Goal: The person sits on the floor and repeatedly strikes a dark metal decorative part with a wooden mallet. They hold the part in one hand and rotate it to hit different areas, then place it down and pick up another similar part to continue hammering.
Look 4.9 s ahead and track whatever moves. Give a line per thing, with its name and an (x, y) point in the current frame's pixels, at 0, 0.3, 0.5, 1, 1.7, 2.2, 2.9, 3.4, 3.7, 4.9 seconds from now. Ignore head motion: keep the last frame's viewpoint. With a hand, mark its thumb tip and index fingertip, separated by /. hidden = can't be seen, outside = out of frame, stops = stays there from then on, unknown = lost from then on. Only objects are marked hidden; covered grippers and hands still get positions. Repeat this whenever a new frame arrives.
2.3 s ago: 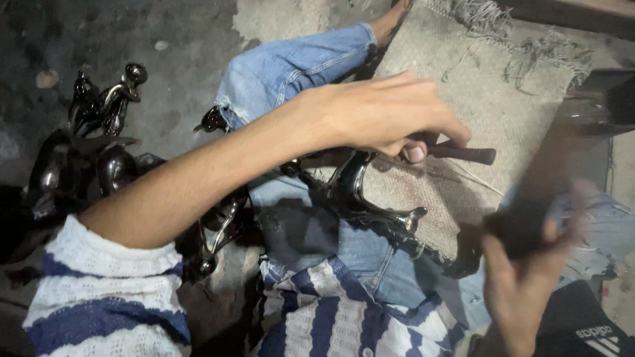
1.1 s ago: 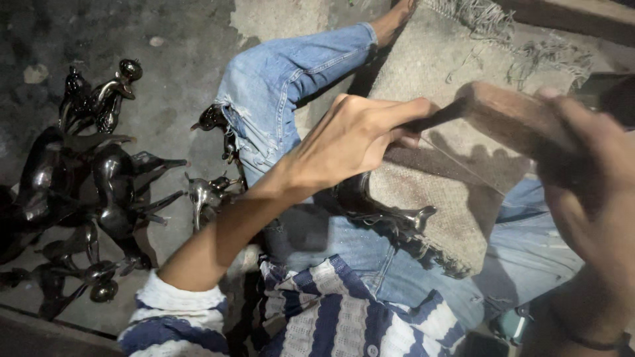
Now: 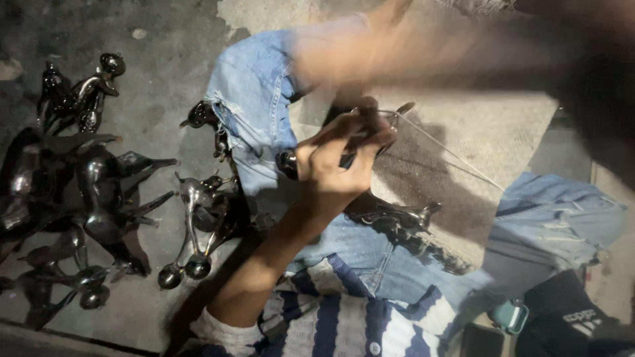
wooden mallet block: (446, 60) (571, 73) (597, 193) (601, 217) (543, 213) (522, 217) (588, 212) (592, 193) (520, 178) (634, 97)
dark metal chisel punch: (367, 121) (342, 100) (404, 111) (468, 138) (464, 157) (458, 168) (450, 153) (445, 157) (441, 159) (411, 130)
left hand: (385, 134)/(376, 124) (377, 124)/(368, 108) (413, 134)/(427, 96) (414, 137)/(489, 118) (431, 150)/(471, 142) (419, 156)/(472, 155) (401, 136)/(469, 136) (399, 136)/(461, 140) (391, 135)/(462, 137) (386, 132)/(420, 116)
right hand: (527, 88)/(512, 38) (564, 145)/(584, 93) (529, 221)/(597, 181) (513, 238)/(619, 212) (465, 262)/(541, 212) (500, 244)/(563, 208) (525, 225)/(587, 190) (530, 198)/(562, 178) (529, 201)/(593, 168) (568, 130)/(605, 84)

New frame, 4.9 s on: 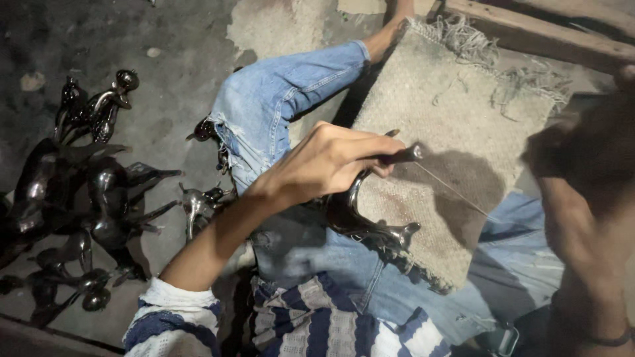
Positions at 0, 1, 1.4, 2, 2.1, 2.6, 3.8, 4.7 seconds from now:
wooden mallet block: (590, 139) (445, 132) (431, 80) (453, 147) (560, 186) (550, 202) (547, 273) (488, 217)
dark metal chisel punch: (395, 157) (366, 145) (355, 141) (322, 138) (337, 139) (428, 177) (419, 200) (416, 196)
left hand: (372, 158)/(402, 145) (373, 159)/(378, 152) (361, 152)/(368, 150) (349, 150)/(344, 141) (355, 151)/(356, 146) (387, 149)/(435, 162) (397, 168)/(435, 180) (390, 165)/(422, 176)
right hand: (535, 165)/(564, 126) (493, 133)/(462, 96) (448, 96)/(412, 56) (499, 168)/(519, 131) (506, 186)/(535, 158) (514, 232)/(565, 201) (460, 280)/(520, 250) (489, 236)/(511, 209)

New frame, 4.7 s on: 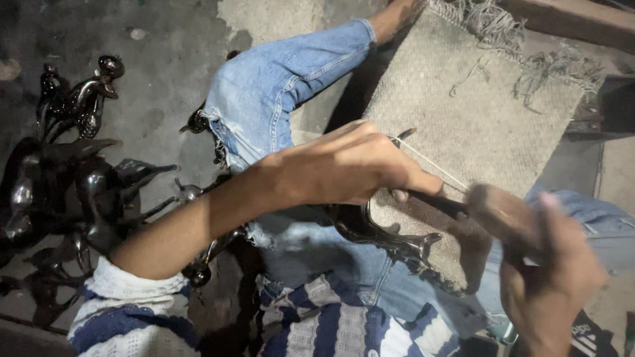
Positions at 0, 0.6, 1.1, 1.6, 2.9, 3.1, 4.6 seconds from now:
wooden mallet block: (511, 221) (588, 231) (566, 129) (451, 109) (592, 85) (535, 122) (571, 185)
dark metal chisel punch: (435, 201) (421, 187) (394, 161) (386, 145) (361, 160) (414, 165) (434, 176)
left hand: (406, 166)/(442, 181) (396, 170)/(430, 172) (399, 172)/(399, 156) (386, 157)/(383, 149) (383, 174)/(384, 152) (402, 168)/(429, 156) (401, 173)/(458, 160)
right hand: (510, 240)/(539, 215) (546, 231)/(562, 212) (552, 178)/(559, 98) (540, 127)/(503, 72) (537, 160)/(586, 55) (513, 183)/(546, 134) (523, 204)/(531, 167)

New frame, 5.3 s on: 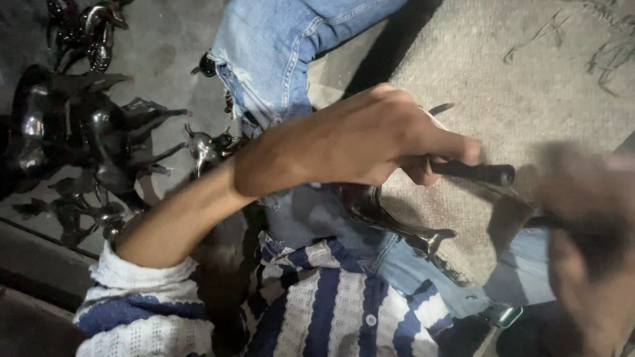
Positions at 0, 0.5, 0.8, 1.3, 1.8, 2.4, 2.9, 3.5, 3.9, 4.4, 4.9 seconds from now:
wooden mallet block: (580, 193) (590, 181) (583, 173) (523, 117) (494, 75) (592, 133) (572, 209) (594, 183) (598, 230) (591, 103) (494, 27)
dark metal chisel punch: (464, 172) (458, 155) (460, 153) (436, 133) (400, 113) (408, 127) (462, 148) (478, 164) (431, 125) (369, 123) (361, 130)
left hand: (436, 153)/(474, 158) (413, 130)/(468, 136) (402, 133)/(470, 132) (416, 132)/(451, 117) (386, 128)/(400, 104) (413, 151)/(422, 122) (403, 132)/(469, 125) (436, 144)/(458, 141) (420, 160)/(446, 126) (375, 139)/(371, 133) (369, 143)/(368, 143)
right hand: (565, 228)/(574, 200) (548, 204)/(586, 142) (530, 181)/(569, 121) (546, 157)/(558, 143) (513, 72)/(526, 71) (545, 138)/(551, 151) (538, 211)/(534, 215) (519, 219)/(553, 166) (574, 219)/(567, 224) (540, 134)/(541, 140) (490, 64)/(495, 50)

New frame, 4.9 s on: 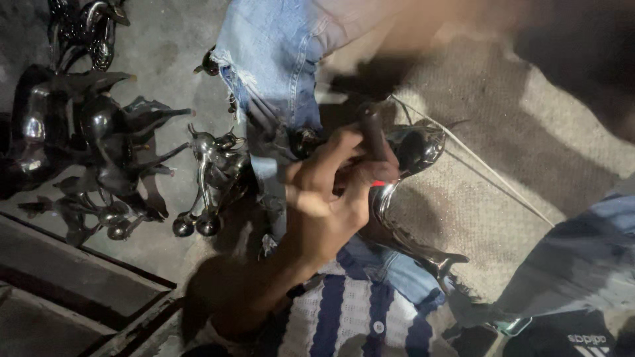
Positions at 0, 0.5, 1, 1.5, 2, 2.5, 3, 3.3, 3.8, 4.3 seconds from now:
wooden mallet block: (516, 25) (419, 157) (578, 139) (533, 155) outside (570, 174) (562, 174) (510, 178) (556, 174) (613, 170)
dark metal chisel punch: (375, 141) (418, 151) (460, 161) (464, 162) (432, 130) (475, 166) (481, 167) (474, 167) (445, 164) (454, 167)
left hand: (384, 155)/(383, 155) (387, 173)/(386, 164) (413, 158)/(456, 153) (406, 159)/(457, 148) (450, 178)/(449, 160) (401, 189)/(469, 152) (401, 175)/(463, 157) (404, 172)/(451, 156) (407, 192)/(438, 156) (391, 196)/(441, 167)
right hand: (510, 65)/(515, 50) (472, 89)/(471, 55) (560, 196)/(578, 144) (553, 203)/(587, 148) (554, 216)/(589, 182) (554, 209)/(567, 171) (544, 223)/(573, 167) (535, 228)/(549, 179) (541, 221)/(577, 148) (547, 213)/(548, 154)

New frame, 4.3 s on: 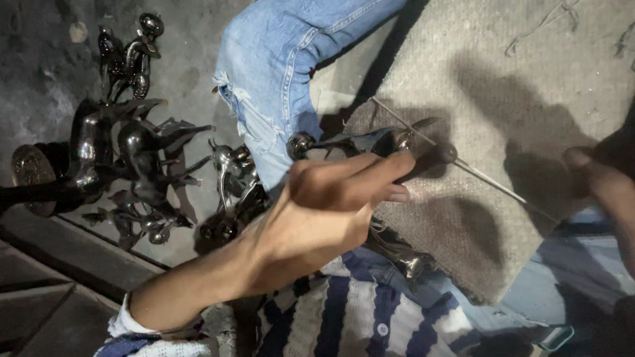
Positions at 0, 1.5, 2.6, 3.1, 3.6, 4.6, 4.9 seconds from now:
wooden mallet block: (615, 159) (512, 165) (621, 122) (586, 133) (537, 147) (537, 260) (465, 267)
dark metal chisel punch: (422, 164) (421, 165) (399, 174) (413, 169) (410, 159) (275, 129) (249, 159)
dark metal deer figurine: (377, 228) (377, 228) (377, 228) (377, 228) (377, 228) (377, 228) (343, 201)
left hand: (364, 195)/(408, 164) (358, 186)/(408, 164) (378, 206)/(382, 169) (390, 198)/(399, 175) (381, 191)/(394, 161) (291, 140)/(292, 130) (277, 168)/(265, 160)
right hand: (546, 209)/(543, 146) (540, 210)/(541, 145) (562, 178)/(558, 142) (546, 181)/(560, 131) (535, 193)/(557, 127) (472, 304)/(504, 269) (433, 304)/(457, 257)

